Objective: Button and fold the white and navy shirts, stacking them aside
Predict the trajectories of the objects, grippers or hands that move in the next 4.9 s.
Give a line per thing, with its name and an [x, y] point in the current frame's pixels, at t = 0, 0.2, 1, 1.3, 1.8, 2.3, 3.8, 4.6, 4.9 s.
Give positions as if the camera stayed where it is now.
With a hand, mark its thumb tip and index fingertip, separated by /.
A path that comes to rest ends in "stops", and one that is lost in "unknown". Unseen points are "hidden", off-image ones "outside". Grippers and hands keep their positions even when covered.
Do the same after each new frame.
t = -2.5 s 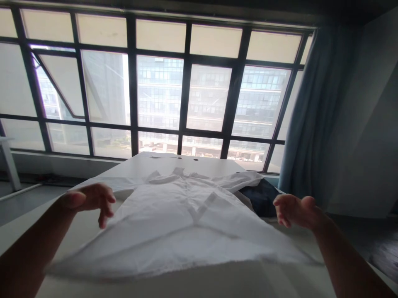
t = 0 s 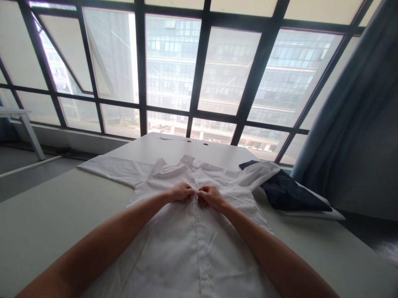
left hand: [196, 192]/[191, 198] [199, 192]/[192, 198] [197, 191]/[191, 197] [196, 191]/[194, 197] [193, 189]/[191, 192] [194, 185]/[192, 184] [198, 177]/[193, 182] [190, 183]/[191, 177] [187, 169]/[187, 171]
right hand: [196, 193]/[197, 196] [197, 194]/[197, 196] [195, 192]/[198, 197] [197, 192]/[199, 197] [199, 187]/[205, 192] [198, 186]/[199, 187] [195, 180]/[194, 183] [202, 183]/[205, 180] [204, 172]/[208, 176]

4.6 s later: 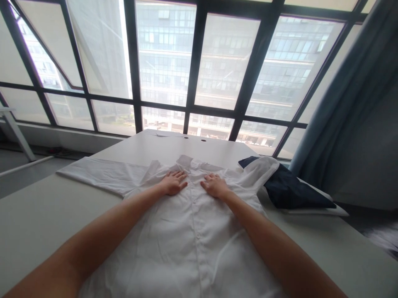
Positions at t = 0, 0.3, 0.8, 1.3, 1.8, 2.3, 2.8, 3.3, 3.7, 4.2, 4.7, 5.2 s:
white button-up shirt: [195, 215] [193, 214] [191, 208] [192, 206] stops
left hand: [187, 183]/[188, 177] [184, 168]/[184, 170] [180, 160]/[186, 159] [182, 163]/[181, 161] [185, 154]/[183, 157] [183, 151]/[182, 146] [187, 155]/[187, 155] [181, 154]/[179, 161] [191, 152]/[193, 153] [199, 165]/[198, 165] [206, 168]/[203, 169] [203, 167]/[197, 169]
right hand: [200, 183]/[203, 179] [202, 172]/[207, 175] [199, 168]/[194, 159] [202, 165]/[202, 170] [207, 162]/[206, 159] [208, 164]/[209, 163] [213, 161]/[210, 158] [210, 155]/[210, 153] [208, 157]/[209, 152] [205, 155]/[206, 153] unknown

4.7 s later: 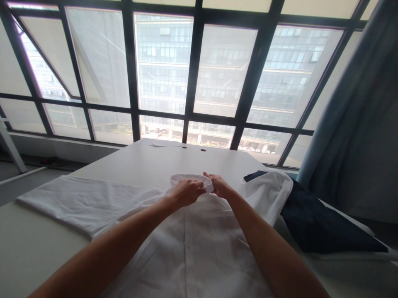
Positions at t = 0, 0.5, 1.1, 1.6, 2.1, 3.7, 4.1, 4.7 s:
white button-up shirt: [188, 240] [188, 240] [188, 242] [188, 242] [188, 241] [190, 235] [188, 233] [188, 224]
left hand: [205, 191]/[201, 192] [202, 190]/[195, 192] [175, 186]/[176, 187] [176, 184]/[176, 186] [180, 169]/[181, 168] [173, 174]/[171, 168] [150, 183]/[144, 177] unknown

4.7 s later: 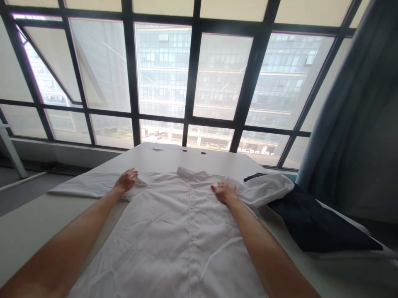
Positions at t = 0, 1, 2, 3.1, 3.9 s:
white button-up shirt: [190, 228] [192, 252] [191, 243] [189, 255] [191, 246]
right hand: [212, 186]/[217, 183] [236, 197]/[219, 204] [229, 285]/[227, 269] outside/[203, 274] outside/[200, 289]

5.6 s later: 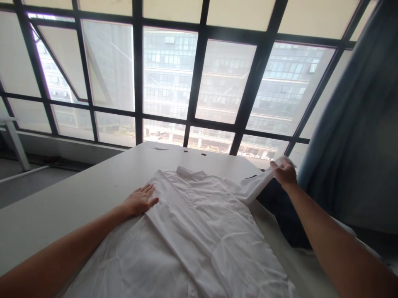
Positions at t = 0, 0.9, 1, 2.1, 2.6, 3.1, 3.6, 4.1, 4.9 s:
white button-up shirt: hidden [193, 251] [193, 249] [188, 261] [188, 250] [191, 250] [190, 228] [189, 240] [188, 231]
left hand: [158, 199]/[156, 189] [189, 210]/[212, 201] [196, 211]/[211, 209] [146, 254]/[147, 240] [171, 254]/[175, 234] [170, 274]/[184, 236] [165, 275]/[184, 231] [167, 276]/[183, 233] [154, 201]/[153, 190]

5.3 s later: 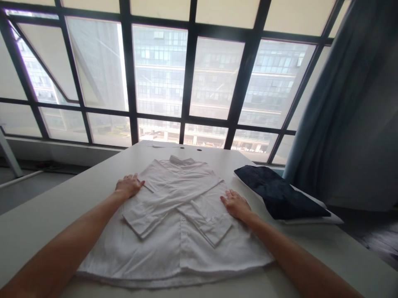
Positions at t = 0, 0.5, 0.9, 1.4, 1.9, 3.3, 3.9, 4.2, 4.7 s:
white button-up shirt: [182, 204] [180, 209] [188, 210] [188, 212] [181, 215] [183, 225] [185, 222] [187, 226] [198, 227]
left hand: [144, 181]/[137, 177] [131, 214]/[119, 214] [159, 213]/[158, 215] [169, 218]/[171, 203] [166, 235]/[171, 211] [182, 245]/[185, 251] [151, 218]/[160, 210] [151, 237]/[167, 220] unknown
right hand: [222, 197]/[226, 193] [238, 215]/[246, 220] [239, 216]/[246, 221] [239, 215]/[236, 214] [192, 229]/[184, 221] [194, 256]/[188, 259] [220, 223]/[209, 214] [225, 231]/[212, 223] [255, 232]/[237, 229]

